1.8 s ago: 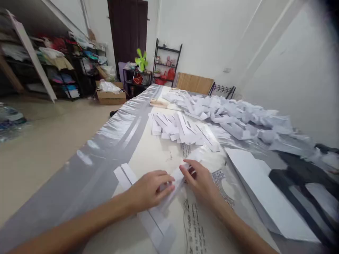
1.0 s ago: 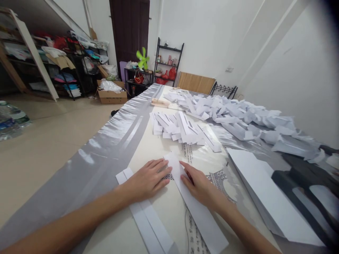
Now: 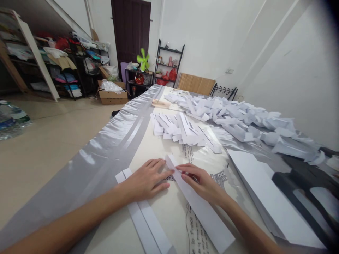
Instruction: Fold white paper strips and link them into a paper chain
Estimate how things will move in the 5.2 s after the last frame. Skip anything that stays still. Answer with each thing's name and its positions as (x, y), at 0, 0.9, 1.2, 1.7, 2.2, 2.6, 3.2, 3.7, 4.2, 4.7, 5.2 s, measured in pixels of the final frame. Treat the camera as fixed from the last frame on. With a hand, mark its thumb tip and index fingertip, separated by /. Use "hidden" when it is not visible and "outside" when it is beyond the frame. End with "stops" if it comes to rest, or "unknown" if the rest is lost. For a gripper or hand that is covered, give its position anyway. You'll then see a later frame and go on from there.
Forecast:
white paper strip: (193, 195) (191, 193) (189, 194) (190, 193) (189, 193) (190, 193) (183, 189) (181, 186) (173, 178) (174, 184) (176, 184)
left hand: (170, 185)/(176, 173) (168, 183)/(174, 174) (165, 177)/(169, 169) (165, 175)/(169, 168) (166, 174)/(167, 167) (167, 177)/(170, 167) (161, 170)/(164, 166) (164, 173)/(164, 165) (167, 176)/(162, 167) (162, 165)/(159, 162) (166, 168)/(161, 158)
right hand: (183, 175)/(175, 169) (181, 178)/(170, 170) (178, 184)/(168, 169) (179, 183)/(169, 167) (179, 184)/(168, 168) (179, 183)/(168, 168) (178, 190)/(169, 175) (179, 190)/(169, 177) (177, 194)/(168, 180) stops

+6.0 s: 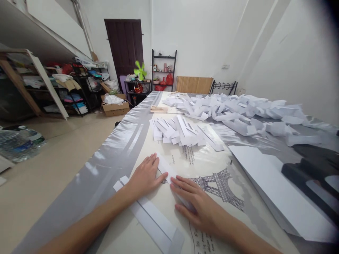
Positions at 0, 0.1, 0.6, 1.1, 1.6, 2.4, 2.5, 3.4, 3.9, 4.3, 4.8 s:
white paper strip: (176, 186) (174, 185) (169, 185) (170, 185) (177, 188) (163, 176) (162, 175) (172, 171) (170, 168) (171, 161) (175, 159)
left hand: (166, 174)/(160, 160) (167, 173)/(160, 159) (161, 172)/(149, 159) (161, 173)/(149, 162) (159, 169)/(150, 162) (154, 164)/(148, 160) (147, 159)/(144, 153) (154, 170)/(156, 173) (152, 166)/(155, 167) (145, 162)/(150, 162) (140, 155)/(142, 153)
right hand: (178, 206)/(169, 186) (175, 211)/(167, 187) (180, 205)/(170, 191) (181, 207)/(170, 199) (195, 212)/(184, 205) (167, 182)/(162, 177) (167, 182)/(163, 179) (187, 172)/(184, 177) (199, 161)/(193, 162) (201, 160)/(199, 161) (206, 160)/(207, 159)

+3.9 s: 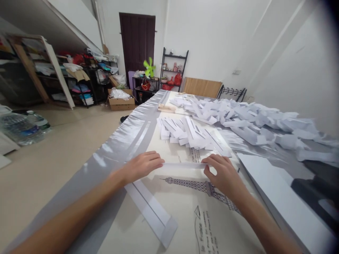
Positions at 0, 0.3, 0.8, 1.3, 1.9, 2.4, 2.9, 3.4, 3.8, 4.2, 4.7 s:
white paper strip: (179, 169) (180, 162) (184, 159) (182, 146) (195, 191) (191, 188) (190, 191) (192, 192) (189, 193) stops
left hand: (162, 164)/(163, 166) (155, 159)/(159, 160) (150, 151)/(151, 150) (157, 155)/(156, 156) (167, 167)/(168, 170) (173, 185)/(178, 179) (171, 184)/(177, 180) (169, 184)/(177, 178) (166, 177)/(168, 178) (165, 174)/(171, 171) (165, 173)/(170, 173)
right hand: (209, 165)/(202, 165) (210, 164)/(208, 164) (217, 165)/(218, 163) unknown

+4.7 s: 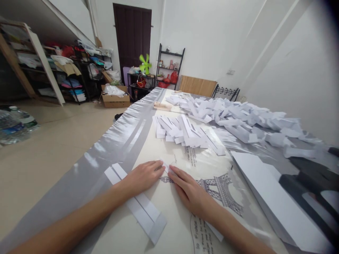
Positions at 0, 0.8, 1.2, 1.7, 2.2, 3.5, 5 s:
white paper strip: (184, 192) (184, 192) (186, 193) (186, 191) (185, 190) (182, 189) (179, 187)
left hand: (160, 172)/(165, 172) (160, 172)/(165, 168) (163, 173)/(165, 170) (164, 175)/(166, 168) (160, 171)/(165, 167) (163, 172)/(165, 163) (162, 169)/(164, 163)
right hand: (178, 185)/(167, 174) (177, 185)/(166, 175) (180, 187)/(167, 175) (180, 185)/(168, 174) (180, 183)/(166, 174) (178, 181)/(167, 174) (195, 196)/(178, 187)

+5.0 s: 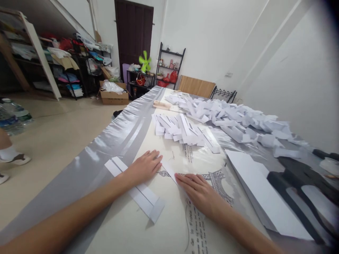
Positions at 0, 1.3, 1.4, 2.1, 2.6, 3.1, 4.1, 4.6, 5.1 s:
white paper strip: (176, 180) (172, 173) (171, 173) (171, 178) (167, 178) (165, 183) (163, 184) stops
left hand: (161, 163)/(163, 159) (166, 172)/(167, 174) (164, 170)/(164, 173) (168, 177)/(164, 178) (167, 183)/(159, 184) (166, 188)/(157, 189) (168, 189)/(159, 190) (165, 189)/(159, 190) (168, 190)/(161, 193)
right hand: (190, 188)/(175, 180) (185, 178)/(180, 179) (185, 179)/(180, 180) (185, 175)/(184, 180) (183, 181)/(183, 182) (180, 187)/(176, 182) (177, 189)/(175, 185) (179, 185)/(177, 185) (176, 192)/(172, 183)

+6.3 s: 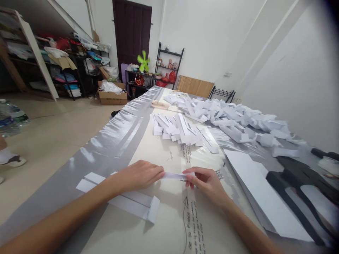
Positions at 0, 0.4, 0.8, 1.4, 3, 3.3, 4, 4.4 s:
white paper strip: (163, 176) (163, 177) (165, 177) (168, 168) (164, 175) (167, 173) stops
white paper strip with folded end: (119, 195) (119, 195) (119, 195) (119, 195) hidden (155, 176) (158, 171) (157, 171)
left hand: (163, 174)/(158, 179) (163, 174)/(155, 179) (163, 179)/(151, 183) unknown
right hand: (187, 176)/(183, 175) (188, 174)/(183, 172) (191, 174)/(189, 175) (205, 174)/(204, 176) (179, 212)/(163, 198) (179, 207)/(164, 192) (175, 205)/(162, 194) (173, 206)/(162, 193)

